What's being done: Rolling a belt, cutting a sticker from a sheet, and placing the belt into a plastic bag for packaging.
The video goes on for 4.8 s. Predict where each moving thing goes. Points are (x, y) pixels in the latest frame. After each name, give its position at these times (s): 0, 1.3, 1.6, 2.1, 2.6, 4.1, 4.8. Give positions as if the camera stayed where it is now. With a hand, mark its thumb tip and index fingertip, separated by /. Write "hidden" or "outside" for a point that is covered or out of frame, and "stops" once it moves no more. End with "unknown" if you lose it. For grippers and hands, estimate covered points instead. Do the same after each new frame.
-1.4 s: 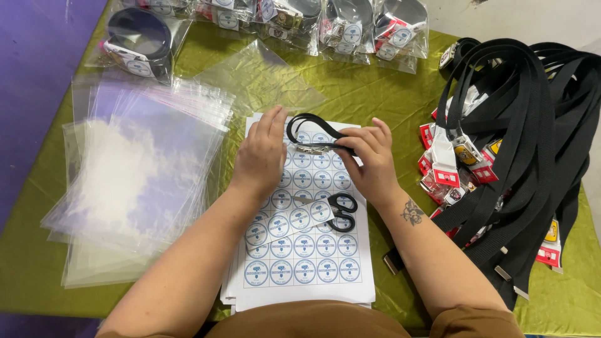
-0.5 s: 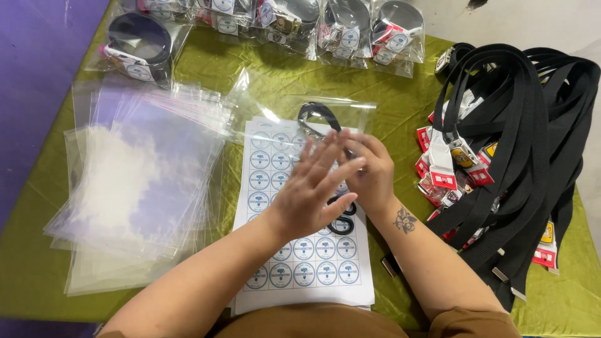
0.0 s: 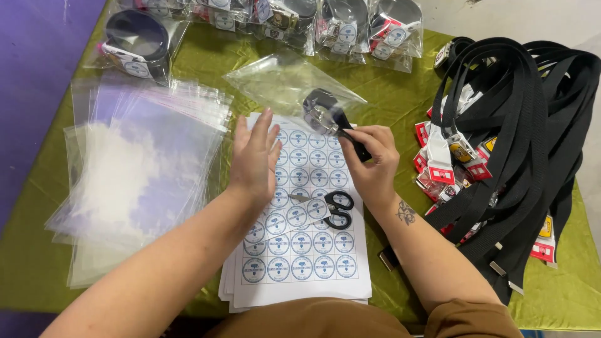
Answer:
black belt with metal buckle: (331, 117) (306, 136) (301, 140) (302, 141) (302, 140) (296, 139) (297, 144)
clear plastic bag: (293, 89) (273, 109) (294, 112) (320, 141) (335, 152) (315, 151) (313, 152)
left hand: (269, 111)/(241, 120) (269, 141)/(269, 122) (302, 150)/(293, 129) (235, 143)/(279, 120) (285, 156)/(307, 138) (245, 147)/(285, 126) (246, 147)/(293, 128)
right hand: (343, 136)/(346, 130) (322, 154)/(323, 148) (318, 162)/(317, 154) (319, 161)/(319, 153) (319, 166)/(318, 155) (306, 179)/(307, 168) (301, 184)/(307, 179)

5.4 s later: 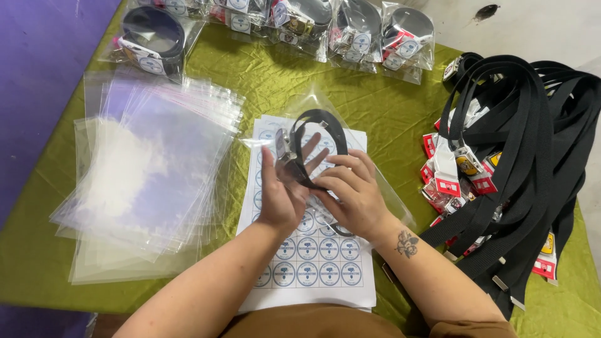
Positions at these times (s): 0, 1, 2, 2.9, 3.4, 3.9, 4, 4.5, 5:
black belt with metal buckle: (313, 148) (316, 144) (300, 137) (316, 138) (317, 130) (310, 117) (307, 112) (305, 120) (305, 120)
clear plastic bag: (325, 158) (332, 168) (325, 157) (339, 160) (342, 148) (329, 123) (341, 122) stops
black-handled scissors: (342, 229) (342, 229) (342, 229) (342, 229) (342, 229) (342, 229) (342, 229) (342, 229) (340, 212)
left hand: (261, 148)/(300, 128) (268, 153)/(320, 142) (258, 146)/(292, 120) (268, 148)/(311, 133) (326, 162)/(331, 170) (302, 170)/(309, 140) (309, 171)/(310, 135) (317, 201)/(310, 185) (294, 236)/(285, 217)
right hand: (310, 189)/(312, 183) (311, 186)/(303, 174) (317, 183)/(335, 140) (327, 171)/(324, 163) (339, 160)/(336, 146) (362, 155)/(360, 124) (382, 146)/(383, 116) (388, 139)/(386, 130) (352, 225)/(350, 208)

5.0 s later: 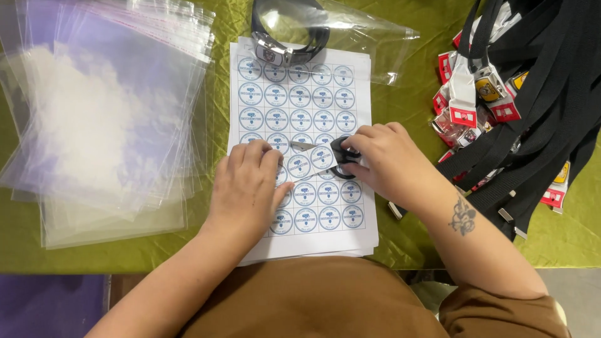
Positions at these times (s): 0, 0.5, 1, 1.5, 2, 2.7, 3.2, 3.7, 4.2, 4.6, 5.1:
black-handled scissors: (336, 155) (345, 118) (363, 120) (367, 123) (397, 115) (383, 127) (362, 145) (338, 181) stops
strip of round logo stickers: (297, 165) (293, 144) (294, 124) (311, 141) (324, 127) (321, 167) (279, 133) (258, 136) (267, 138) stops
left hand: (286, 183)/(275, 163) (281, 173)/(275, 146) (279, 154)/(284, 153) (307, 171)/(311, 170) (330, 193)/(329, 177) (296, 157)/(309, 135) (289, 149)/(288, 155) (287, 159)/(283, 167) (297, 162)/(282, 175) stops
right hand: (351, 167)/(348, 148) (356, 138)/(355, 125) (345, 140)/(351, 134) (349, 145)/(353, 142) (370, 138)/(372, 126) (353, 153)/(359, 139) (352, 171)/(356, 161) (352, 198)/(338, 202) (343, 197)/(336, 203) stops

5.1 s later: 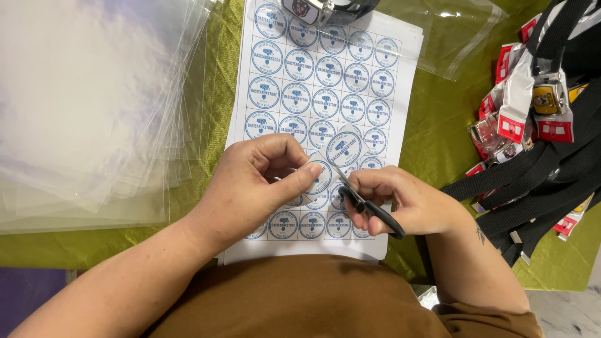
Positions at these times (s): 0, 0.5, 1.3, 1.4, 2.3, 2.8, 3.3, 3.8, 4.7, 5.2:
black-handled scissors: (361, 199) (357, 196) (353, 191) (354, 191) (366, 197) (365, 198) (366, 198) (365, 198) (364, 146) (364, 146)
strip of round logo stickers: (312, 178) (309, 177) (307, 173) (308, 173) (306, 201) (307, 204) (309, 205) (308, 206) (281, 202) (290, 186)
single round logo sticker: hidden hidden hidden hidden hidden hidden hidden hidden (336, 174) (515, 83)
left hand: (321, 169)/(300, 184) (318, 166)/(297, 180) (315, 162)/(297, 177) (316, 163)/(297, 176) (317, 181)/(337, 153) (319, 188)/(339, 158) (321, 189)/(343, 162) (322, 191)/(344, 161) (318, 174)/(331, 144) (320, 175)/(334, 153)
right hand: (370, 229)/(357, 217) (360, 220)/(357, 215) (352, 216)/(360, 211) (352, 215)/(361, 211) (359, 222)/(379, 212) (362, 225)/(382, 207) (360, 225)/(382, 209) (358, 223)/(383, 207) (349, 189)/(347, 157) (528, 92)/(541, 93)

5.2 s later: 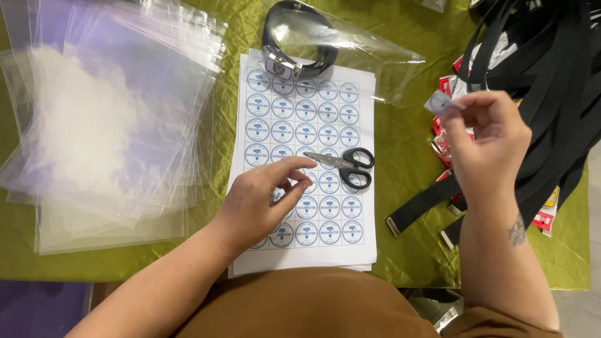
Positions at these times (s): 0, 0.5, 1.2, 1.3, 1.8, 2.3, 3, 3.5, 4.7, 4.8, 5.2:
black belt with metal buckle: (300, 42) (300, 42) (300, 42) (300, 42) (300, 42) (300, 42) (300, 42) (300, 42) (315, 60) (318, 58) (314, 130)
clear plastic bag: (343, 54) (338, 52) (332, 52) (331, 52) (329, 51) (327, 53) (325, 57) (329, 58) (354, 29) (357, 28) (337, 71)
single round logo sticker: (439, 103) (391, 60) (320, 71) (315, 70) (312, 66) (298, 80) (295, 81) (290, 80) (335, 89) (339, 88) hidden
left hand: (304, 186)/(312, 167) (295, 161)/(288, 120) (287, 117)/(261, 72) (286, 118)/(260, 74) (287, 118)/(271, 75) (286, 119)/(272, 78) (286, 119)/(275, 81) (286, 119)/(276, 84) (301, 141)/(303, 107) (296, 132)/(294, 94) (250, 87)/(266, 83)
right hand: (451, 109)/(458, 108) (400, 67)/(391, 62) (335, 72)/(330, 62) (331, 70)/(325, 62) (326, 66)/(317, 58) (315, 84)/(305, 71) (317, 84)/(307, 76) (307, 78)/(308, 77) (374, 55)/(369, 57) (379, 58)/(374, 64) (380, 93)/(375, 102)

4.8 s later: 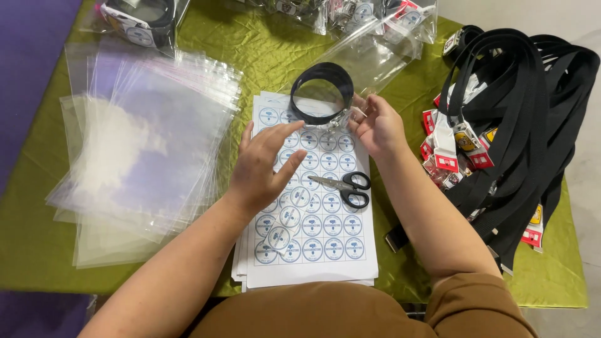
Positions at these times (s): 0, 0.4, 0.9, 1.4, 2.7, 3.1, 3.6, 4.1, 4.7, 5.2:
black belt with metal buckle: (322, 96) (321, 149) (314, 166) (318, 145) (308, 147) (304, 146) (302, 147) (306, 143) (309, 121) (314, 141)
clear plastic bag: (351, 72) (337, 106) (318, 130) (336, 116) (330, 121) (331, 110) (318, 108) (314, 147) (314, 130) (312, 148)
single round logo sticker: (338, 120) hidden hidden hidden hidden hidden hidden hidden (338, 155) (331, 182)
left hand: (305, 155)/(302, 124) (268, 119)/(279, 117) (286, 135)/(280, 136) (278, 133)/(274, 127) (274, 131)/(265, 123) (269, 124)/(270, 118) (269, 128)/(272, 120) (270, 136)/(269, 137) (230, 119)/(294, 119) (282, 130)/(290, 127)
right hand: (371, 95)/(366, 100) (373, 123)/(369, 130) (359, 136)/(357, 139) (374, 137)/(378, 135) (374, 138)/(387, 128) (372, 140)/(377, 141) (369, 138)/(366, 131) (378, 145)/(371, 150) (377, 137)/(371, 137) (345, 152)/(341, 144)

